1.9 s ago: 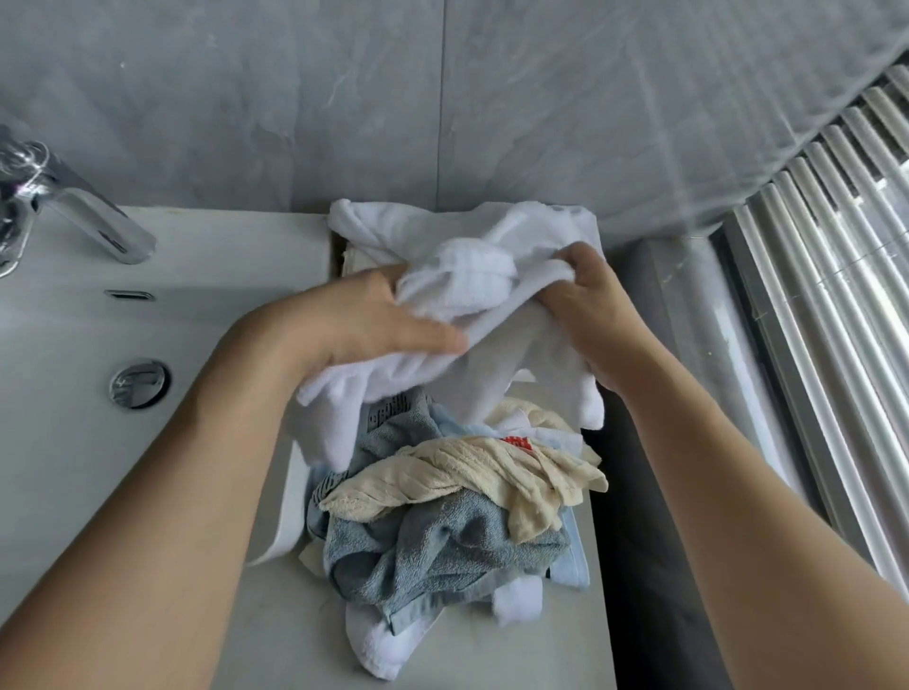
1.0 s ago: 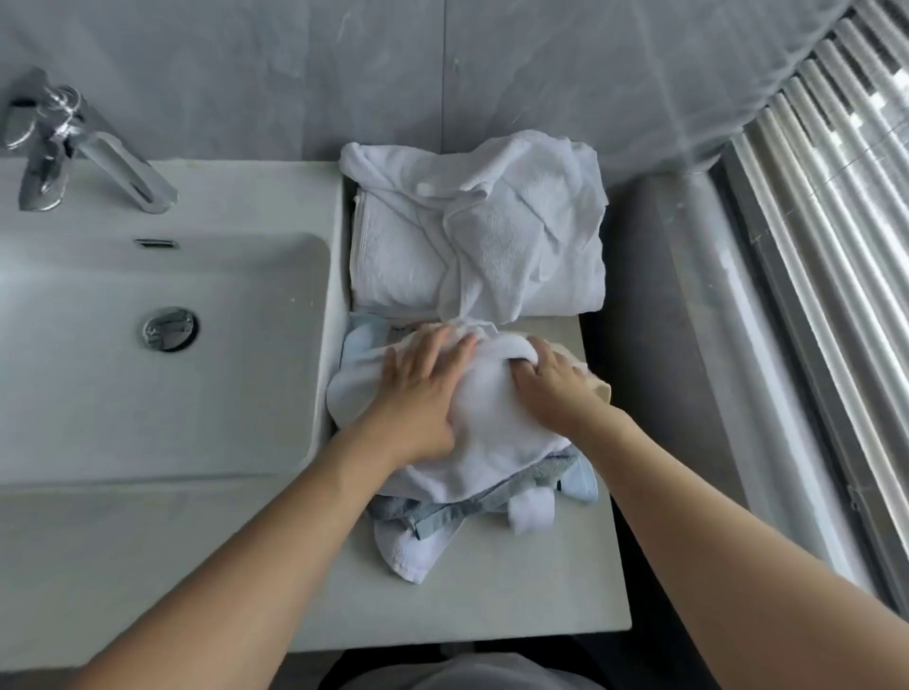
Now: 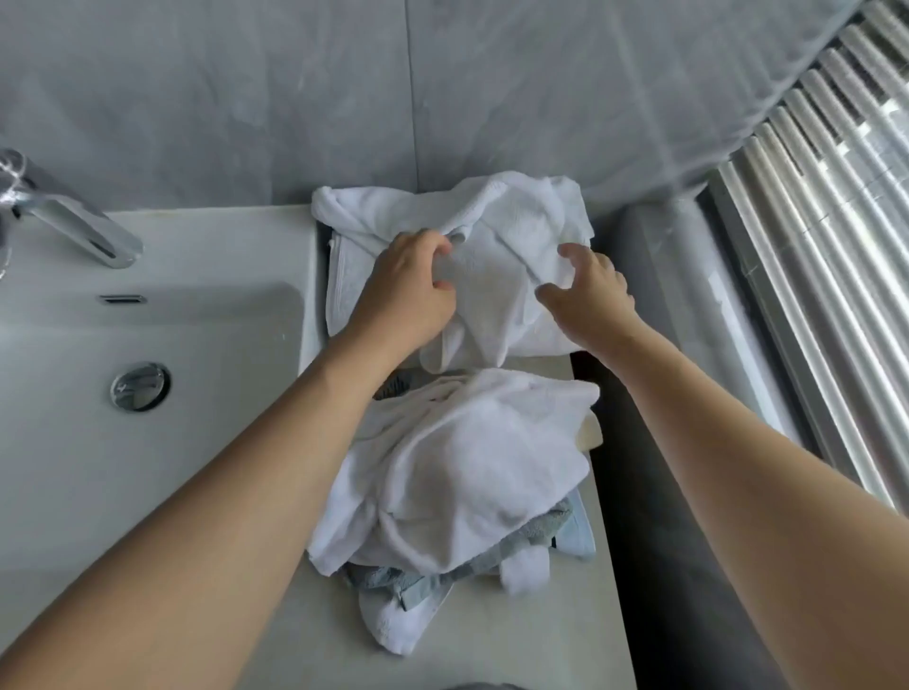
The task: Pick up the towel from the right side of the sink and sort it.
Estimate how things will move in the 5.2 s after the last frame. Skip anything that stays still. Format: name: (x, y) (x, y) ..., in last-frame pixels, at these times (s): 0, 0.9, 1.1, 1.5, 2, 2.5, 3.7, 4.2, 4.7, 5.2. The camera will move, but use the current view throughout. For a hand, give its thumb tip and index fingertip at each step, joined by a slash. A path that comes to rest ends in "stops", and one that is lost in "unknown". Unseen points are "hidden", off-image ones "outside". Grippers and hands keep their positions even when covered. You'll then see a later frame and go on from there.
white hand towel with gold lettering: (504, 263) (480, 236) (514, 200) (637, 223) (591, 308) (471, 428) (488, 480) stops
white hand towel with gold hotel logo: (384, 213) (384, 213) (384, 213) (384, 213) (384, 213) (384, 213) (461, 227) (421, 266) (451, 302) (430, 427)
left hand: (434, 280)/(445, 246) (442, 236)/(410, 212) (501, 256)/(403, 205) (534, 411)/(536, 371) (446, 337)/(457, 332) (417, 468)/(414, 405) (426, 200)/(415, 206) (454, 189)/(440, 197) (398, 300)/(421, 265) (386, 419)/(387, 354)
right hand: (543, 285)/(561, 243) (511, 196)/(522, 197) (533, 163)/(525, 145) (729, 185)/(742, 139) (711, 285)/(750, 236) (524, 444)/(509, 345) (495, 243)/(513, 180) (487, 246)/(497, 231) (530, 221)/(514, 198) (467, 381)/(466, 385)

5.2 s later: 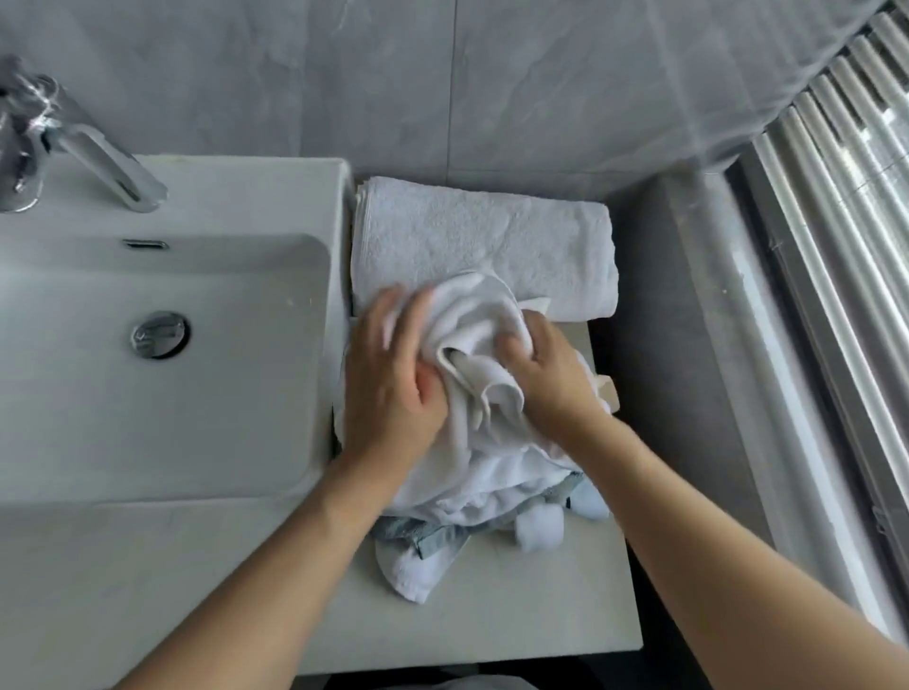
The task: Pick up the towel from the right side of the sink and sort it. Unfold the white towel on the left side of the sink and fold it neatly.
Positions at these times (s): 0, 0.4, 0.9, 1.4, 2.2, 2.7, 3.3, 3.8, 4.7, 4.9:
white hand towel with gold hotel logo: (466, 370) (475, 393) (478, 370) (461, 381) (431, 378) (180, 359) outside outside outside outside
left hand: (420, 362)/(423, 298) (451, 387)/(438, 351) (415, 316)/(407, 284) (414, 384)/(391, 388) (407, 419)/(372, 410) (148, 320)/(119, 269) outside outside outside outside
right hand: (502, 329)/(496, 337) (508, 361)/(505, 335) (530, 272)/(539, 244) (514, 351)/(512, 294) (528, 307)/(504, 290) (281, 326)/(298, 322) unknown

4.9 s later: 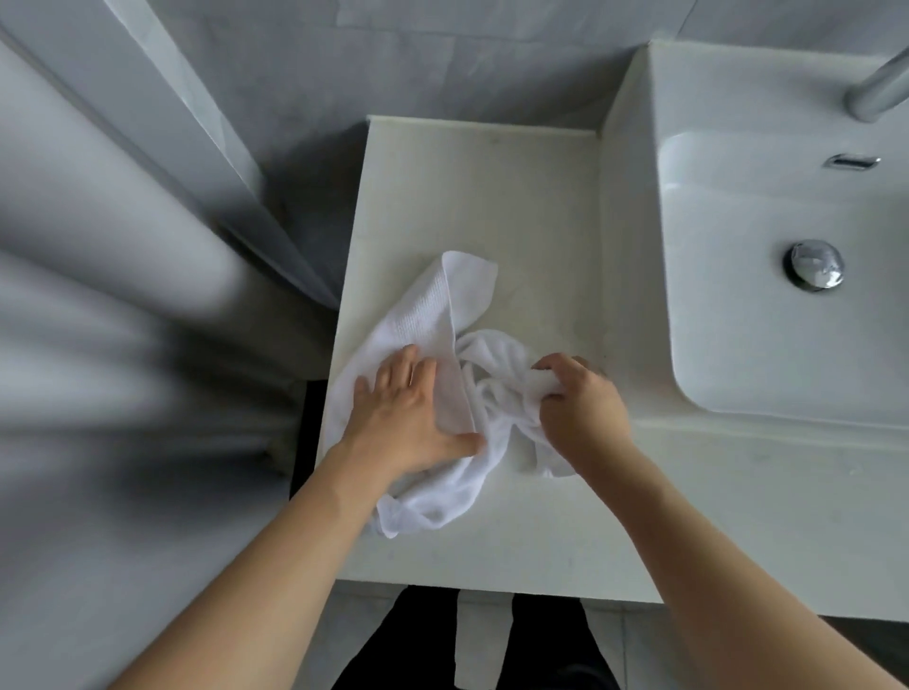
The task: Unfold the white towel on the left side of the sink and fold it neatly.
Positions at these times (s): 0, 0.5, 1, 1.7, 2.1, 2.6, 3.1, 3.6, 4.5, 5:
white hand towel with gold hotel logo: (454, 391) (450, 409) (433, 413) (447, 362) (475, 319) (476, 288) (473, 283) (475, 295) (470, 325) (477, 346)
left hand: (482, 438)/(430, 355) (412, 380)/(418, 382) (348, 304)/(373, 300) (375, 208)/(384, 214) (443, 236)/(433, 203) (453, 205)/(451, 165) (457, 209)/(448, 168) (451, 204)/(431, 156) (344, 315)/(326, 303) (421, 234)/(403, 198)
right hand: (559, 395)/(535, 368) (487, 304)/(494, 314) (453, 309)/(462, 314) (551, 256)/(542, 233) (507, 225)/(523, 186) (507, 195)/(553, 164) (515, 189)/(551, 156) (537, 284)/(554, 287) (581, 345)/(576, 331) (519, 244)/(550, 210)

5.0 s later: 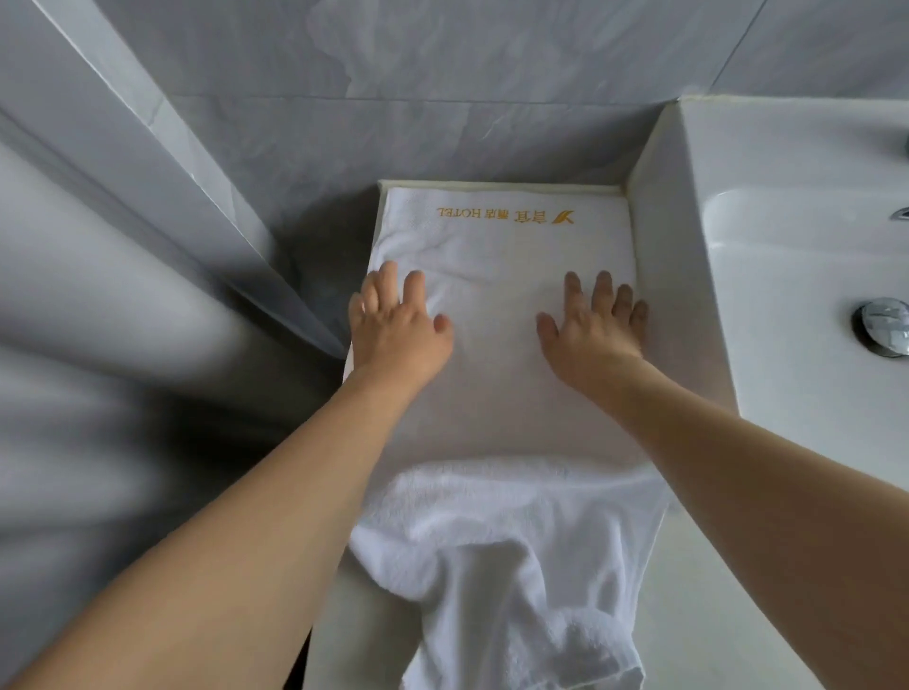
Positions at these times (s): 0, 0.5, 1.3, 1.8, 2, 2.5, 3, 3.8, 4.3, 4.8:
white hand towel with gold hotel logo: (504, 434) (505, 408) (511, 393) (512, 405) (505, 414) (501, 431) (504, 447) (510, 490) (509, 523) (502, 502)
left hand: (438, 308)/(417, 270) (466, 255)/(447, 211) (474, 306)/(452, 255) (471, 356)/(449, 303) (471, 354)/(451, 302) (463, 355)/(446, 309) (473, 477)/(462, 413) (445, 656)/(435, 660) outside/(310, 687) (454, 587)/(430, 516)
right hand: (547, 315)/(578, 274) (548, 273)/(574, 236) (551, 280)/(577, 238) (555, 275)/(579, 236) (541, 310)/(567, 264) (538, 372)/(551, 325) (539, 367)/(555, 319) (631, 623)/(634, 618) (685, 687)/(682, 676) (563, 566)/(593, 500)

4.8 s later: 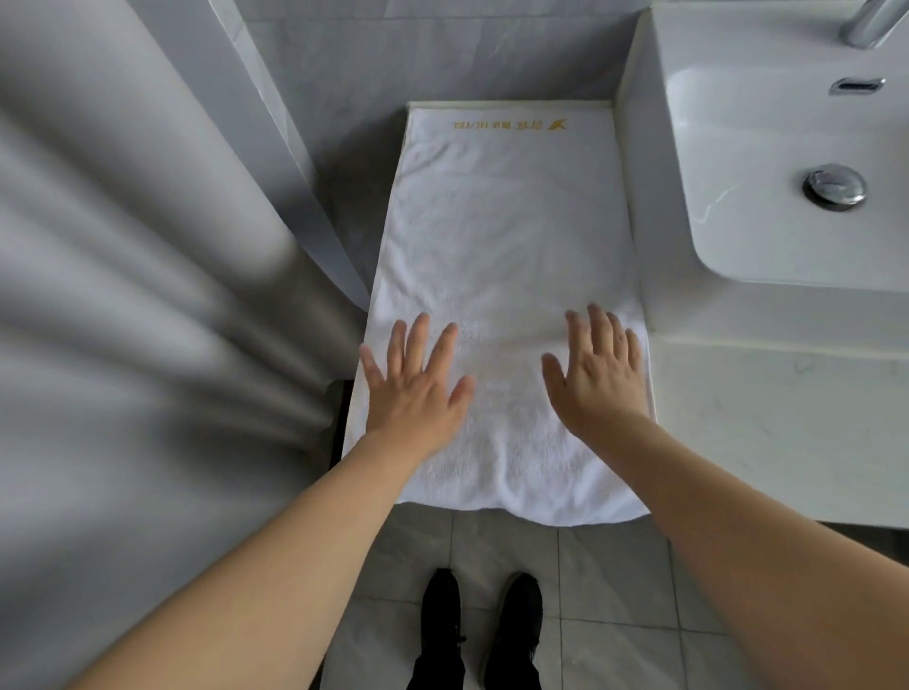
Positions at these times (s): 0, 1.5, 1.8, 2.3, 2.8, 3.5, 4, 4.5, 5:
white hand towel with gold hotel logo: (504, 306) (504, 283) (511, 274) (520, 271) (511, 259) (511, 268) (511, 254) (510, 256) (504, 271)
left hand: (465, 372)/(447, 322) (506, 150)/(493, 122) (573, 147)/(570, 121) (606, 146)/(600, 114) (497, 157)/(483, 123) (484, 184)/(470, 150) (479, 227)/(459, 188) (473, 233)/(449, 197) (469, 240)/(443, 204)
right hand: (552, 351)/(578, 307) (545, 248)/(562, 207) (545, 240)/(562, 201) (544, 240)/(562, 202) (543, 240)/(561, 203) (545, 169)/(569, 138) (545, 167)/(568, 135) (534, 180)/(556, 150) (524, 247)/(539, 209)

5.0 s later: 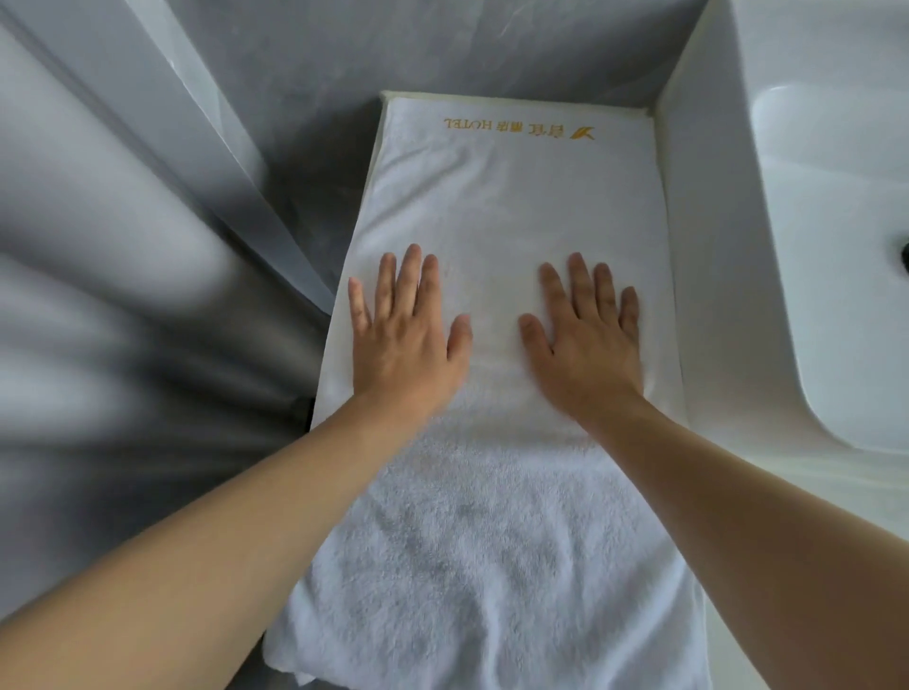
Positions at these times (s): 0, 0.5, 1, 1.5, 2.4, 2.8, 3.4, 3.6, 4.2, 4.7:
white hand towel with gold hotel logo: (504, 356) (507, 374) (507, 378) (508, 383) (510, 419) (518, 460) (543, 416) (529, 395) (519, 245) (515, 230)
left hand: (458, 309)/(425, 252) (460, 399)/(434, 330) (472, 467)/(438, 383) (458, 505)/(430, 423) (312, 659)/(302, 630) (299, 665)/(286, 651) (280, 559)/(289, 499) (317, 401)/(311, 411) (352, 121)/(345, 150) (380, 98)/(377, 105)
right hand: (531, 316)/(553, 262) (555, 384)/(576, 330) (545, 463)/(573, 393) (563, 523)/(584, 442) outside outside (782, 574)/(765, 507) (719, 450)/(708, 434) (717, 129)/(709, 117) (652, 103)/(654, 90)

